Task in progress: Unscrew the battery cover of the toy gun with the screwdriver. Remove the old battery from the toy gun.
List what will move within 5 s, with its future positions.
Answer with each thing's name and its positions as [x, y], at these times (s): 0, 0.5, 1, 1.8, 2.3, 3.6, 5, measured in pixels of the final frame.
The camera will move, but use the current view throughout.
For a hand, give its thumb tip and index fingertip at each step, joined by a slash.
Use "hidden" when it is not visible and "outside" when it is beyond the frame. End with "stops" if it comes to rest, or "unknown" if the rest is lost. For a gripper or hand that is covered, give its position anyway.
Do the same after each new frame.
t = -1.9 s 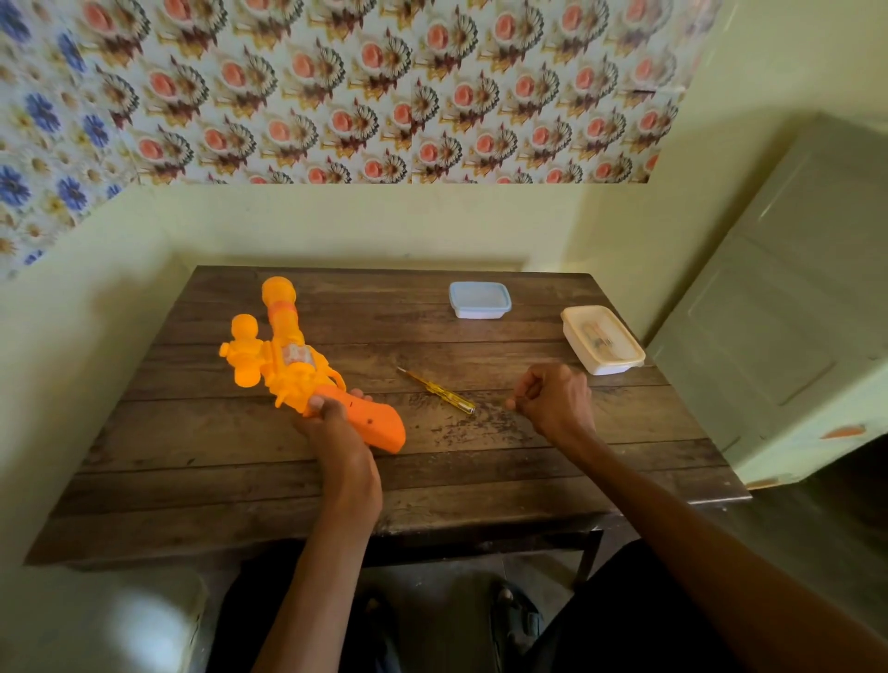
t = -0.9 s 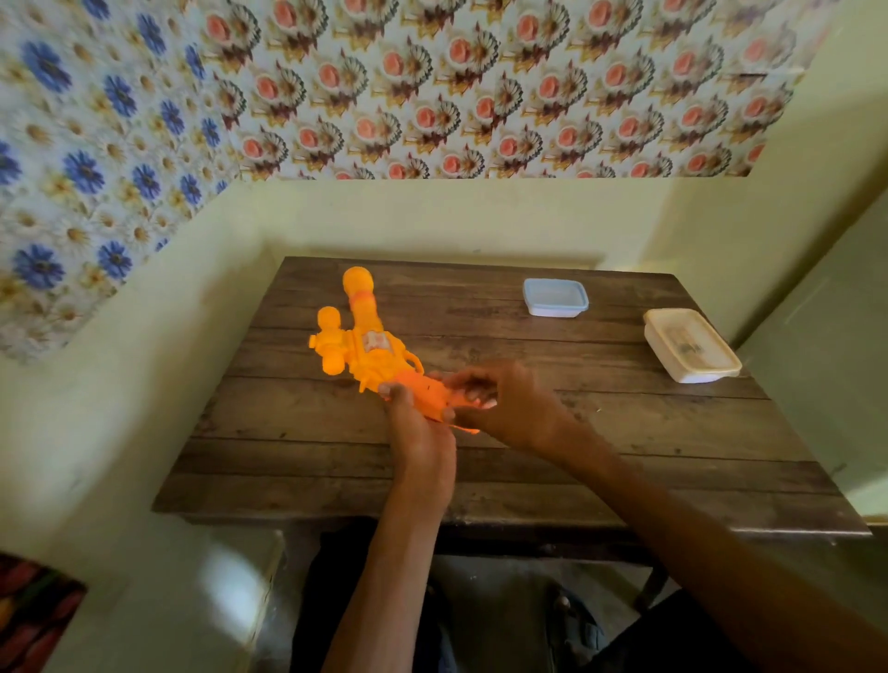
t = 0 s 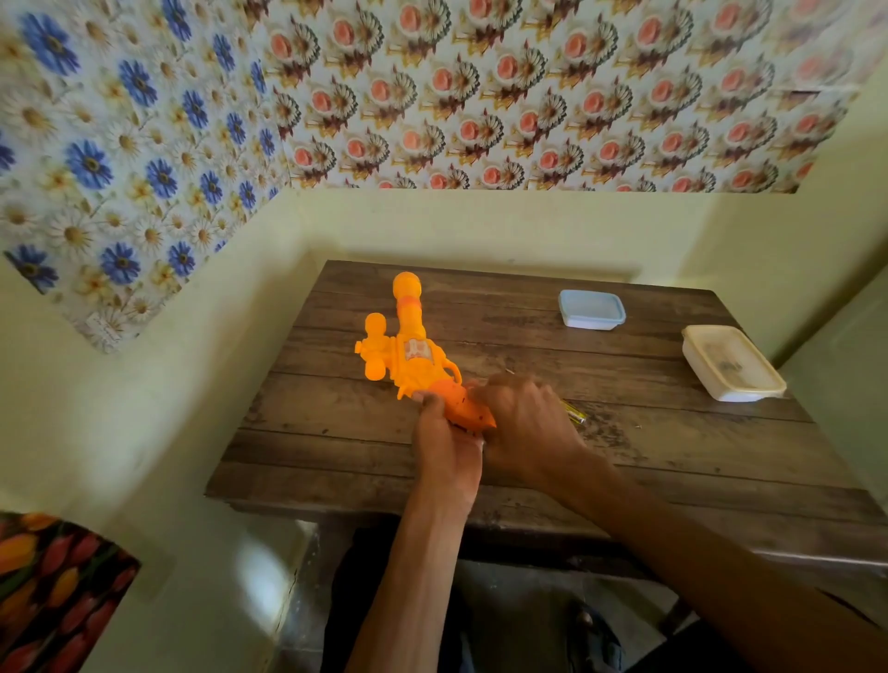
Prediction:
orange toy gun: [419, 362] [418, 362] [423, 372] [421, 368] [417, 362] [401, 363] [401, 368]
orange battery cover: [470, 409] [528, 363] [597, 400] [695, 454] [695, 454] [695, 454] hidden
yellow screwdriver: [566, 408] [566, 408] [566, 408] [566, 408] [517, 367] [469, 359] [430, 343]
AA battery: hidden [481, 404] [485, 409] [486, 409] [479, 407] [457, 410] [457, 411]
AA battery: hidden [478, 411] [483, 417] [482, 416] [476, 414] [452, 418] [452, 419]
left hand: [429, 384]/[460, 376] [433, 384]/[453, 370] [430, 390]/[451, 373] [431, 389]/[453, 378] [427, 383]/[448, 373] [403, 382]/[429, 373] [398, 390]/[432, 376]
right hand: [472, 428]/[470, 404] [531, 372]/[512, 371] [691, 413]/[684, 434] [571, 399]/[580, 388] [529, 362]/[532, 356] [480, 354]/[471, 346] [444, 344]/[428, 341]

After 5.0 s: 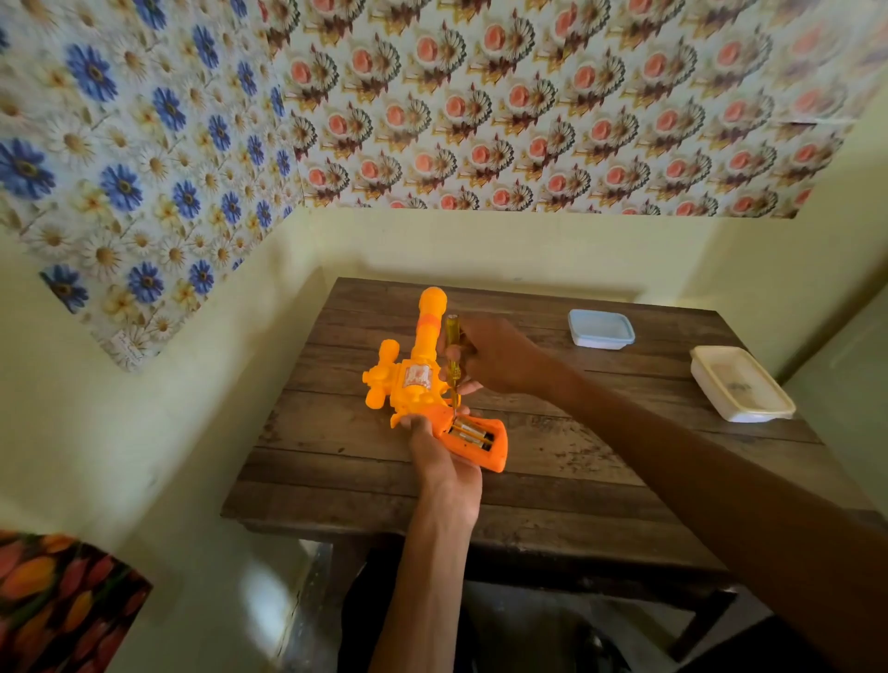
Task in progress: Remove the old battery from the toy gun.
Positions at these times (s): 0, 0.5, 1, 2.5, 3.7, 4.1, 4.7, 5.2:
orange toy gun: [419, 387] [429, 384] [428, 387] [429, 390] [442, 387] stops
yellow screwdriver: [454, 364] [456, 362] [447, 355] [472, 361] [481, 357] [493, 362] [513, 371] [555, 379]
AA battery: [475, 430] [480, 432] [481, 428] [479, 431] [484, 436] [489, 434] [499, 431] [557, 430]
left hand: [416, 409]/[449, 396] [424, 405]/[459, 395] [423, 407]/[458, 393] [420, 410]/[456, 401] [430, 405]/[469, 405] unknown
right hand: [464, 364]/[449, 361] [459, 354]/[453, 353] [453, 342]/[434, 344] [484, 355]/[464, 349] [461, 356]/[471, 373] unknown

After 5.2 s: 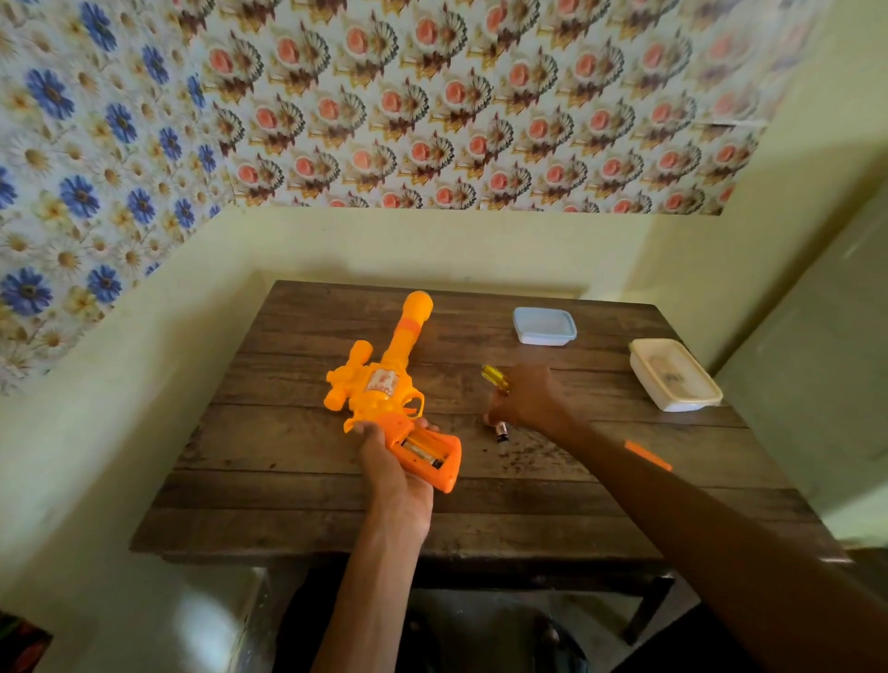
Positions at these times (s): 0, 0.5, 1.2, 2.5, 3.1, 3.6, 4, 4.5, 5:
yellow screwdriver: [497, 379] [530, 394] [489, 379] [426, 385] [423, 383] [420, 388] [393, 386] [438, 417] [507, 414]
AA battery: [501, 430] [504, 431] [481, 402] hidden hidden hidden [484, 400] stops
AA battery: [423, 454] [423, 452] [422, 453] [425, 452] [424, 453] [423, 451] [430, 454] [429, 457] [470, 400]
right hand: [484, 417]/[503, 405] [497, 415]/[527, 430] [494, 404]/[491, 391] [417, 373]/[431, 372] [413, 369]/[431, 367] [417, 383]/[412, 368] [382, 366]/[369, 366] [411, 437]/[411, 420] [472, 388]/[454, 397]

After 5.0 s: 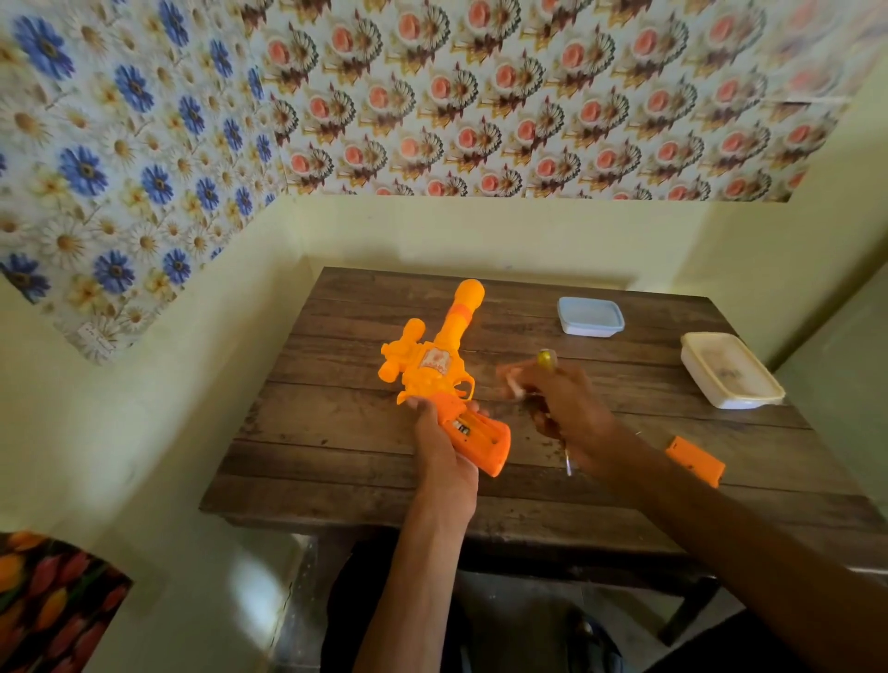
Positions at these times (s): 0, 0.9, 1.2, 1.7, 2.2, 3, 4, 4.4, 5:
orange toy gun: [434, 372] [511, 327] [553, 354] [561, 353] [560, 350] [408, 324] [396, 342] [389, 341] [402, 343]
yellow screwdriver: [554, 402] [520, 467] [507, 492] [514, 486] [517, 485] [496, 408] [549, 403] [556, 368] [514, 357]
AA battery: [516, 387] hidden hidden hidden hidden hidden [529, 411] stops
AA battery: [462, 427] hidden hidden hidden hidden [445, 398] hidden hidden hidden
left hand: [419, 393]/[455, 389] [519, 380]/[481, 349] [538, 401]/[516, 358] [541, 405]/[513, 357] [539, 404]/[515, 355] [425, 361]/[433, 355] [415, 373]/[421, 357] [406, 369]/[414, 355] [424, 370]/[427, 353]
right hand: [518, 375]/[500, 383] [472, 386]/[456, 408] [470, 407]/[470, 414] [498, 394]/[503, 413] [502, 393]/[504, 410] [457, 409]/[459, 412] [532, 421]/[542, 416] [547, 375]/[550, 383] [512, 377]/[507, 376]

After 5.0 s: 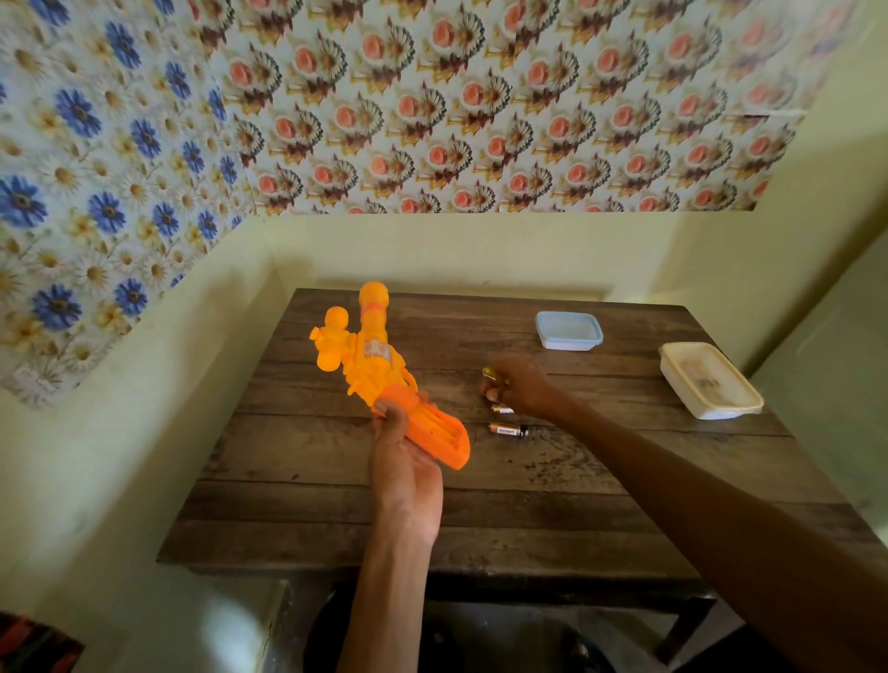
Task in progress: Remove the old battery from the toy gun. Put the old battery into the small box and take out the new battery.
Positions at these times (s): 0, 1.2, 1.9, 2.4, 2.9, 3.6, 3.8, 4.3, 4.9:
orange toy gun: [376, 366] [390, 377] [388, 407] [377, 408] [370, 411] [371, 420] stops
yellow screwdriver: [493, 376] [566, 412] [568, 438] stops
small white plastic box: [568, 339] [568, 339] [568, 339] [568, 339] [568, 339] [568, 339] [569, 334] [553, 383] [519, 413]
blue plastic lid: [568, 327] [568, 327] [568, 327] [568, 327] [568, 327] [568, 327] [576, 323] [568, 375] [529, 408]
left hand: [398, 396]/[401, 378] [413, 400]/[416, 389] [419, 432]/[407, 422] [407, 436]/[365, 448] [404, 408]/[393, 400] [547, 311]/[542, 309] [557, 303]/[547, 306] [551, 336]/[562, 370] [519, 376]/[542, 394]
right hand: [492, 397]/[487, 396] [556, 419]/[562, 414] [470, 494]/[470, 458] [443, 494]/[449, 453] [444, 494]/[450, 451] [599, 325]/[601, 334] [588, 346]/[595, 340] [603, 372]/[596, 369] [549, 395]/[538, 353]

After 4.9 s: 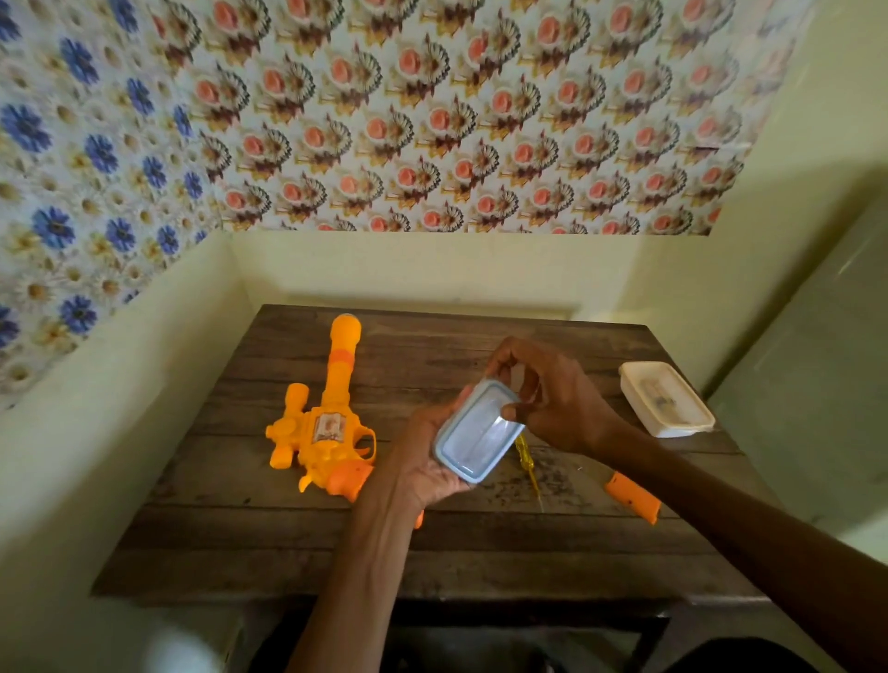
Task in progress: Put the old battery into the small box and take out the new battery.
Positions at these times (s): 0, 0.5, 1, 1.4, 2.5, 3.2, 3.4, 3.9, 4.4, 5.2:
AA battery: [469, 428] [469, 428] [469, 428] [469, 428] hidden [439, 396] [444, 394] [451, 394] hidden hidden
AA battery: [468, 449] [468, 449] [468, 449] [468, 449] hidden [429, 405] [441, 404] [448, 404] hidden hidden
AA battery: [466, 417] [466, 417] [466, 417] [466, 417] hidden [437, 381] [451, 385] [459, 387] hidden hidden
small white plastic box: [475, 434] [473, 419] [432, 390] [422, 390] [389, 383] [435, 394] [444, 392] [452, 392] [447, 395] [481, 374]
blue plastic lid: [480, 430] [479, 415] [491, 384] [550, 395] [538, 397] [538, 397] [538, 397] [532, 375] [453, 370] [483, 355]
left hand: [475, 397]/[496, 415] [454, 396]/[478, 401] [408, 369]/[416, 374] [396, 377]/[401, 369] [357, 374]/[355, 367] [411, 382]/[430, 372] [426, 382]/[440, 371] [444, 379]/[452, 367] [432, 375]/[437, 370] [471, 357]/[450, 333]
right hand: [504, 416]/[492, 375] [497, 399]/[497, 372] [527, 375]/[526, 352] [570, 420]/[562, 405] [451, 406]/[453, 411] [483, 345]/[471, 353] [547, 361]/[552, 371] [532, 385]/[548, 376] [453, 371]/[452, 360] [510, 346]/[491, 383]

